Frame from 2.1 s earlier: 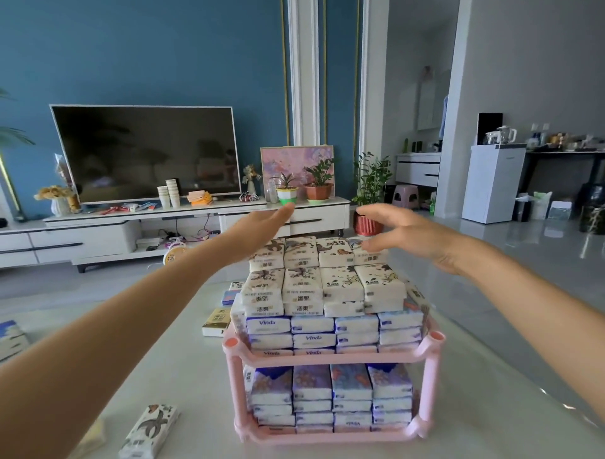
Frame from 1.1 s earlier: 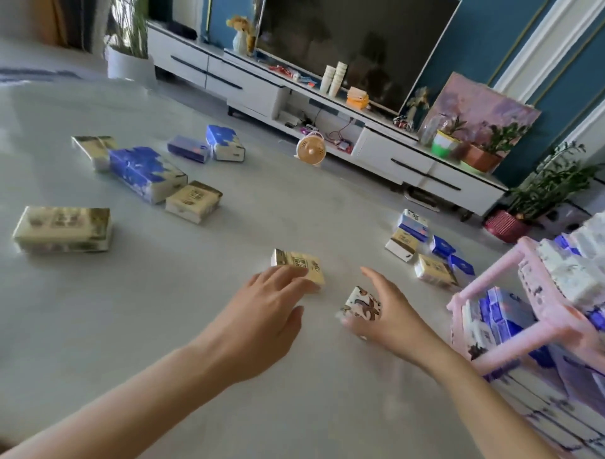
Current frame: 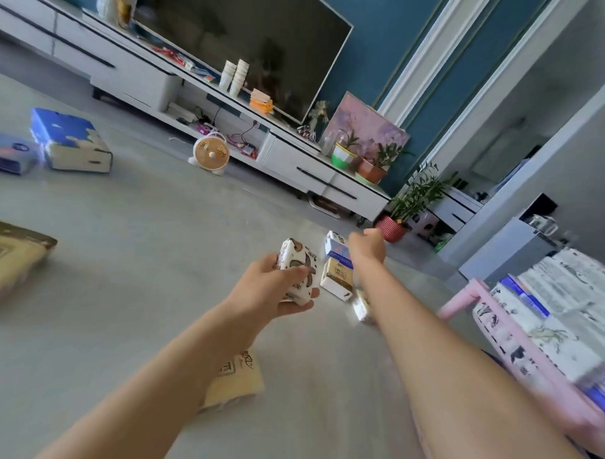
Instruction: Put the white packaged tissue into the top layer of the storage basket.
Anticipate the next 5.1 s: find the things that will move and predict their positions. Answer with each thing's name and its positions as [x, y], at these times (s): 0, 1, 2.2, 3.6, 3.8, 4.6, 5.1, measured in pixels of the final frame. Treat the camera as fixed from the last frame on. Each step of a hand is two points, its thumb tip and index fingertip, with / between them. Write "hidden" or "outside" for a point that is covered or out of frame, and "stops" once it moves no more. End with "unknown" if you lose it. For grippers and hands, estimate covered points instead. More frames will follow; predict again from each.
white tissue pack with brown pattern: [298, 270] [276, 232] outside stops
white tissue pack with black leaf pattern: [337, 238] [258, 288] outside outside stops
light blue floral tissue pack: [338, 254] hidden [300, 358] stops
left hand: [305, 271]/[305, 267] [278, 216]/[290, 229] outside outside outside outside/[576, 252] [379, 394]/[359, 399]
right hand: [354, 237]/[358, 232] [253, 287]/[259, 270] outside outside outside outside outside

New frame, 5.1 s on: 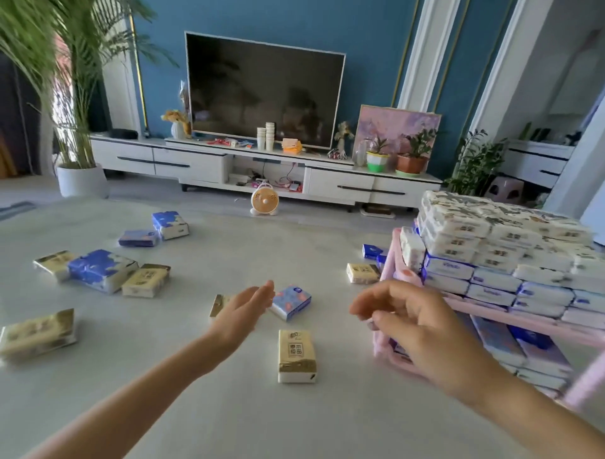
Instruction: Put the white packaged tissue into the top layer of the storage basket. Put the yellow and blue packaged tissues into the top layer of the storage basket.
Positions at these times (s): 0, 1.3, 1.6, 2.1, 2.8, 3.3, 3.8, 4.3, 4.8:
yellow tissue pack: [219, 305] [219, 305] [219, 305] [219, 305] [215, 292] [560, 169] [574, 228] [560, 240] [564, 239]
yellow tissue pack: [363, 273] [345, 283] [309, 292] [282, 312] [276, 289] outside outside outside outside
dark blue tissue pack: [372, 252] [333, 251] [267, 271] [243, 286] stops
dark blue and purple tissue pack: [383, 260] [366, 268] [304, 274] [277, 284] stops
left hand: [269, 279]/[279, 292] [274, 250]/[279, 245] [247, 241]/[249, 232] [250, 291]/[237, 272] [219, 314]/[212, 265] [597, 210]/[589, 105] [584, 242]/[600, 202] [564, 249]/[582, 211] [575, 245]/[579, 209]
right hand: [371, 317]/[349, 314] [327, 250]/[343, 247] [255, 274]/[269, 257] [275, 293]/[290, 280] [268, 306]/[275, 269] outside outside outside outside

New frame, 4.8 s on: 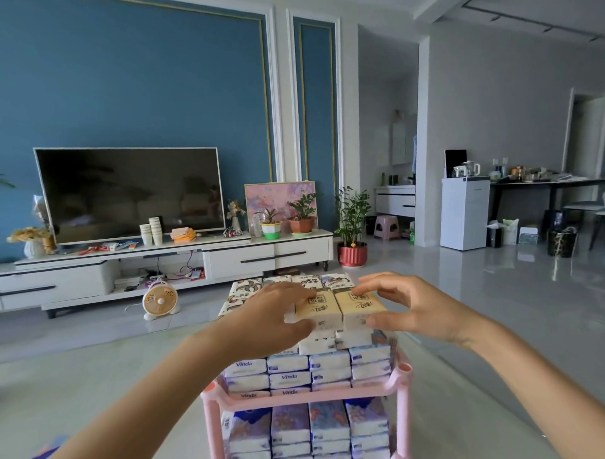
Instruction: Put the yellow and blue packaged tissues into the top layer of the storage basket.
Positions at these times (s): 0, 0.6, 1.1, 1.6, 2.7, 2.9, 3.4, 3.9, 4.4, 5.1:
yellow tissue pack: outside outside outside outside outside outside [200, 275] [242, 283] stops
light blue floral tissue pack: outside outside outside outside outside outside [281, 231] [279, 277] stops
left hand: [319, 315]/[324, 278] [319, 313]/[323, 280] [248, 304]/[258, 274] outside outside outside [230, 245]/[215, 257] [248, 254]/[233, 280] [237, 246]/[252, 281] outside
right hand: [364, 323]/[346, 294] [361, 322]/[346, 294] [364, 317]/[356, 281] outside outside outside [268, 260]/[268, 221] [270, 286]/[266, 254] [273, 286]/[268, 261] outside

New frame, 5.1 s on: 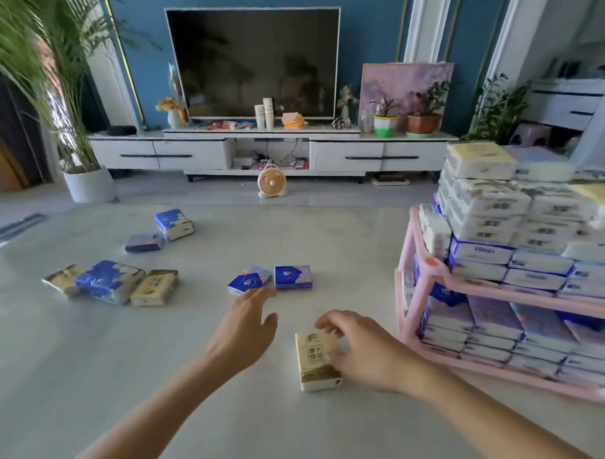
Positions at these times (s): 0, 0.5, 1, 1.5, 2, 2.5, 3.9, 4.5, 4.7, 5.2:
dark blue tissue pack: [249, 281] [249, 281] [251, 312] [567, 92] outside outside [587, 165] [574, 164] stops
dark blue and purple tissue pack: [293, 276] [290, 276] [288, 287] outside outside outside hidden outside stops
left hand: [276, 309]/[279, 290] [264, 287]/[232, 262] [256, 315]/[236, 302] outside/[579, 4] outside/[587, 137] [521, 94]/[490, 115] [524, 139]/[493, 162] [509, 77]/[482, 102] [418, 147]/[385, 175] [157, 294]/[166, 291]
right hand: [324, 346]/[310, 322] [288, 287]/[289, 253] [289, 297]/[294, 274] outside outside outside outside/[555, 141] outside outside/[582, 173] [300, 387]/[284, 314]

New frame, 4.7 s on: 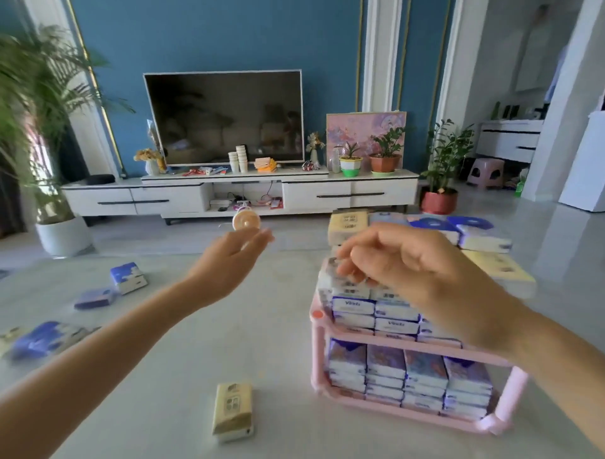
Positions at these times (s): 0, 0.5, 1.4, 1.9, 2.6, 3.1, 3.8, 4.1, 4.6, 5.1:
yellow tissue pack: [233, 410] [226, 402] [123, 371] [110, 370] [406, 245] [398, 253] stops
yellow tissue pack: [9, 339] [9, 339] outside [32, 347] [342, 246] [347, 250] stops
left hand: [278, 227]/[274, 242] [78, 357]/[89, 353] [19, 347]/outside [17, 389]/[17, 321] [339, 271]/[332, 222] [347, 276]/[347, 226] [319, 192]/[323, 196] [335, 191]/[365, 227] [261, 219]/[275, 227] [56, 347]/[67, 330]
right hand: [348, 248]/[333, 264] [210, 441]/[206, 367] [97, 399]/[124, 346] [72, 416]/[107, 344] [392, 272]/[389, 222] [390, 272]/[378, 231] [404, 197]/[395, 186] [382, 213]/[368, 197] [375, 233]/[344, 249] [146, 365]/[134, 367]

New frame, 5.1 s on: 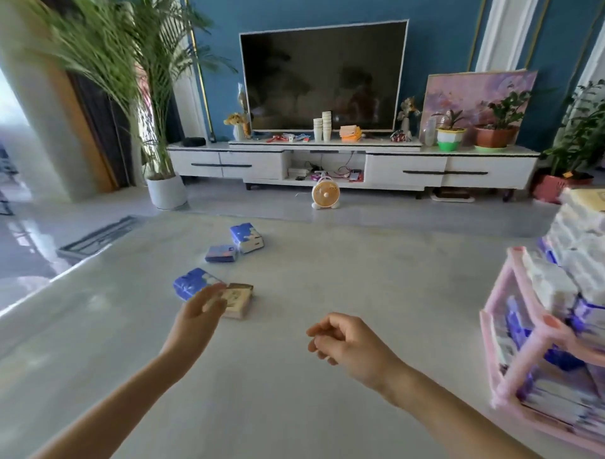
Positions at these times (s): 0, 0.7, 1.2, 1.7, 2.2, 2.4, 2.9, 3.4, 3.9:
yellow tissue pack: [235, 300] [245, 304] [369, 316] outside outside outside outside stops
left hand: [224, 300]/[230, 285] [201, 308]/[193, 286] [296, 366]/[307, 341] outside outside outside outside outside outside
right hand: [317, 337]/[306, 337] [230, 322]/[248, 279] [353, 373]/[366, 271] unknown

